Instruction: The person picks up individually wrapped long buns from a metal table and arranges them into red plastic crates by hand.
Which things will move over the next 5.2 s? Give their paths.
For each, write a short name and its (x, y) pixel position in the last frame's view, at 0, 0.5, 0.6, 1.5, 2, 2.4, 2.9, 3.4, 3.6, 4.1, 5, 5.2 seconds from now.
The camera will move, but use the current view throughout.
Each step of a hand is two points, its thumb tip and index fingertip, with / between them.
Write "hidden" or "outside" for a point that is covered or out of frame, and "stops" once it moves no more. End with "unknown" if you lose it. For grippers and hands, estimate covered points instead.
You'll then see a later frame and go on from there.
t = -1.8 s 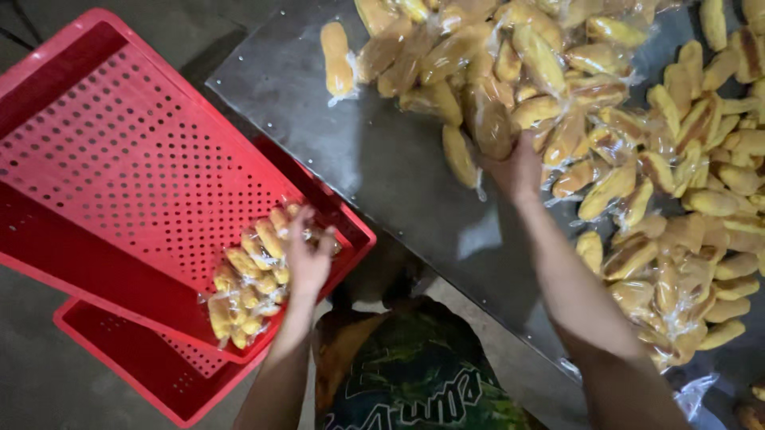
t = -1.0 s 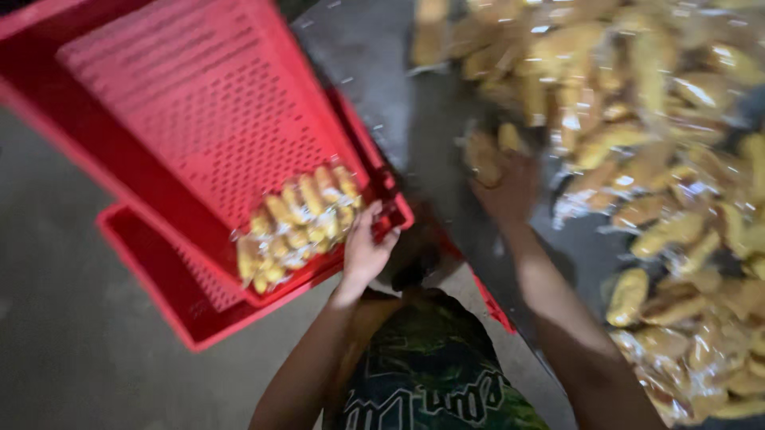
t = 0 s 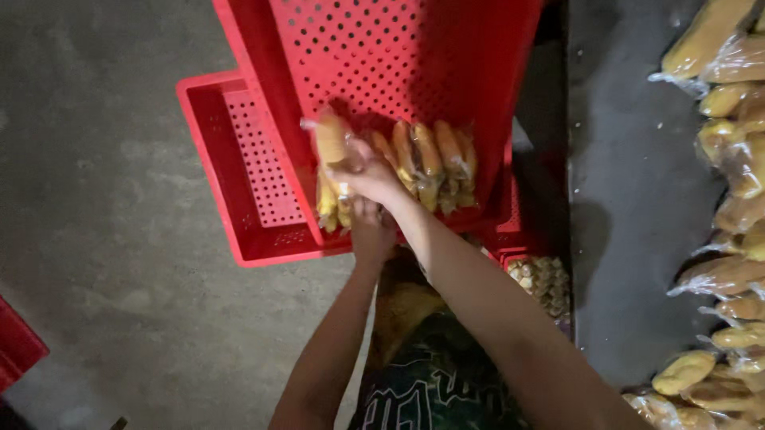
bunch of wrapped buns: (335, 146) (326, 160) (327, 160) hidden hidden hidden hidden hidden hidden hidden hidden hidden
bunch of wrapped buns: hidden hidden hidden hidden hidden (730, 143) outside outside outside (755, 224) (379, 87) (365, 72)
bunch of wrapped buns: hidden hidden hidden hidden hidden outside (741, 327) outside outside outside (455, 100) (418, 69)
left hand: (386, 212)/(379, 201) (341, 161)/(332, 153) (345, 161)/(332, 154) (393, 114)/(373, 101) (535, 134)/(533, 114) (708, 180)/(708, 140) outside (757, 270)/outside outside (738, 228)/(742, 239) (397, 118)/(383, 99) (388, 84)/(355, 64)
right hand: (338, 170)/(350, 139) (467, 226)/(466, 215) (476, 246)/(478, 233) (478, 273)/(494, 253) (684, 216)/(708, 218) outside outside/(722, 299) outside outside outside (454, 111)/(456, 69) (410, 70)/(420, 35)

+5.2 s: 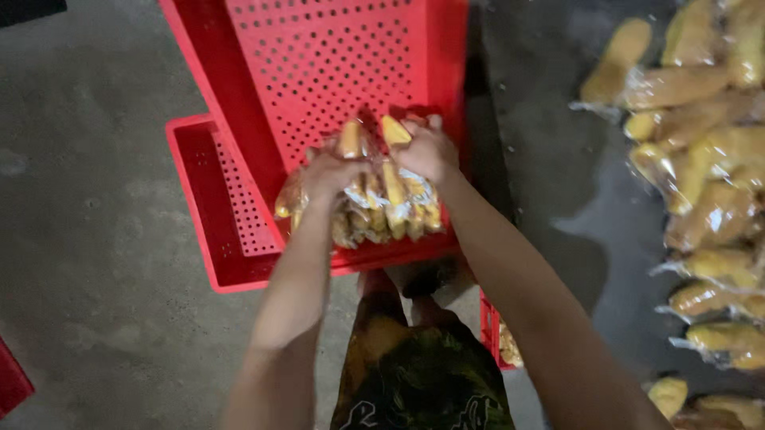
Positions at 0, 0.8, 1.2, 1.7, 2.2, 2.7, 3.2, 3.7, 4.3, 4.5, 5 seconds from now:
bunch of wrapped buns: (353, 153) (356, 167) (344, 174) (357, 169) hidden hidden hidden hidden hidden hidden hidden
bunch of wrapped buns: (402, 149) (399, 177) (385, 168) (411, 166) hidden hidden hidden hidden hidden hidden hidden
bunch of wrapped buns: hidden hidden hidden hidden hidden hidden (719, 413) (730, 385) (713, 417) outside outside
left hand: (373, 166)/(344, 144) (387, 167)/(378, 150) (373, 203)/(361, 153) (378, 196)/(354, 146) (388, 200)/(365, 166) (719, 426)/(753, 423) (705, 422)/(740, 401) (743, 405)/(741, 347) outside/(725, 400) outside/(710, 402) outside/(717, 421)
right hand: (394, 151)/(403, 119) (384, 156)/(390, 148) (384, 152)/(395, 143) (407, 198)/(417, 169) (545, 363)/(561, 347) outside outside outside outside outside outside

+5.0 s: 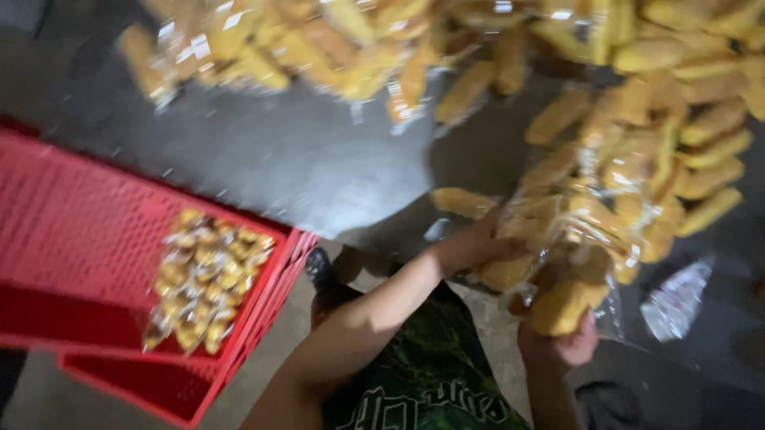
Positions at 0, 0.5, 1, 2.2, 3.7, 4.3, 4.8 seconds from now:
bunch of wrapped buns: (524, 236) (256, 268) (163, 328) (139, 301) (146, 282) (146, 294) (136, 297)
bunch of wrapped buns: (570, 289) (305, 260) (144, 307) (269, 288) (272, 301) (270, 290) (200, 284)
left hand: (524, 252)/(516, 207) (239, 287)/(253, 241) (137, 331)/(168, 301) (131, 291)/(120, 302) (156, 274)/(150, 272) (158, 289)/(149, 287) (144, 297)/(136, 297)
right hand: (584, 308)/(563, 269) (336, 257)/(311, 239) (154, 286)/(131, 288) (277, 280)/(268, 270) (275, 299)/(277, 289) (274, 286)/(274, 281) (199, 293)/(209, 264)

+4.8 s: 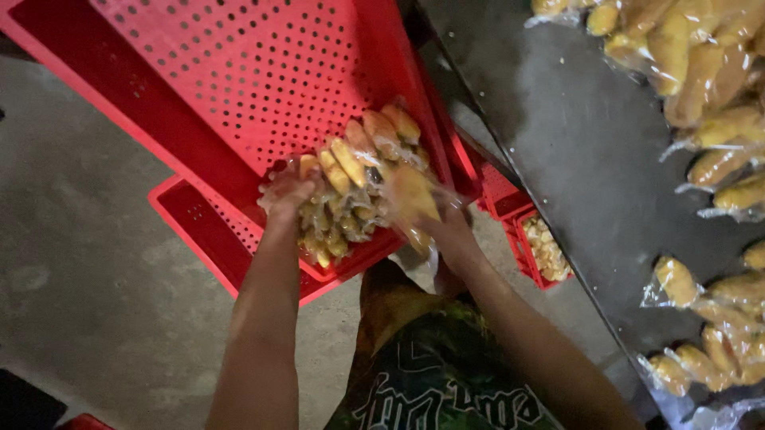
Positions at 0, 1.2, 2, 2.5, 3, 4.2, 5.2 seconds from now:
wrapped long bun: (669, 374) (669, 374) (670, 351) (715, 351) stops
left hand: (312, 179)/(292, 172) (363, 53)/(345, 52) outside outside outside outside outside
right hand: (418, 217)/(425, 189) (591, 369)/(602, 365) (718, 383)/(730, 368) outside outside outside outside

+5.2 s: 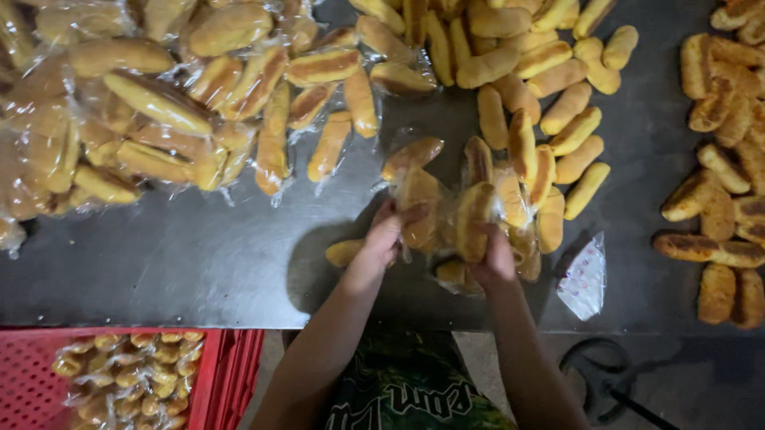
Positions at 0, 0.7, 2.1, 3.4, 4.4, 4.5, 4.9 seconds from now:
bunch of wrapped buns: (420, 208) (408, 224) outside outside outside outside outside
bunch of wrapped buns: (476, 221) (477, 223) (62, 414) (85, 399) (77, 396) (68, 400) (94, 368)
left hand: (419, 212)/(410, 188) (407, 224)/(410, 201) outside outside/(80, 416) outside outside outside
right hand: (483, 224)/(471, 217) (497, 228)/(481, 203) outside/(35, 411) (83, 426)/(59, 420) outside/(46, 418) outside/(38, 415) (82, 409)/(89, 399)

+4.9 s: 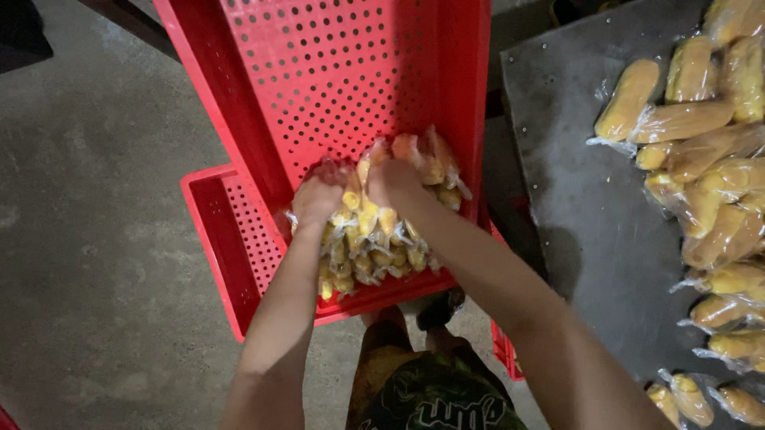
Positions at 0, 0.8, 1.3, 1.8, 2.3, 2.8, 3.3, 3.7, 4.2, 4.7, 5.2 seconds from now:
bunch of wrapped buns: (337, 191) (325, 193) (320, 193) (339, 183) (356, 169) hidden hidden hidden hidden hidden hidden
bunch of wrapped buns: (388, 161) (393, 169) (407, 174) (414, 177) (414, 177) hidden hidden hidden hidden hidden hidden
pair of wrapped buns: hidden (681, 415) (681, 415) (681, 415) (681, 415) (681, 415) (686, 420) outside outside (649, 404) (435, 296)
wrapped browned buns: hidden hidden hidden hidden outside outside outside outside outside (609, 383) (456, 306)
left hand: (339, 175)/(327, 181) (363, 172)/(342, 154) (359, 163)/(339, 155) (370, 163)/(370, 152) (392, 175)/(385, 147) (600, 376)/(615, 362) outside/(665, 412) outside/(723, 419) outside/(719, 422) (655, 419)/(643, 350) (443, 302)/(441, 267)
right hand: (377, 184)/(378, 182) (389, 175)/(394, 161) (399, 203)/(406, 173) (460, 349)/(468, 331) outside/(516, 428) outside outside outside outside (648, 424)/(637, 395) (473, 335)/(465, 313)

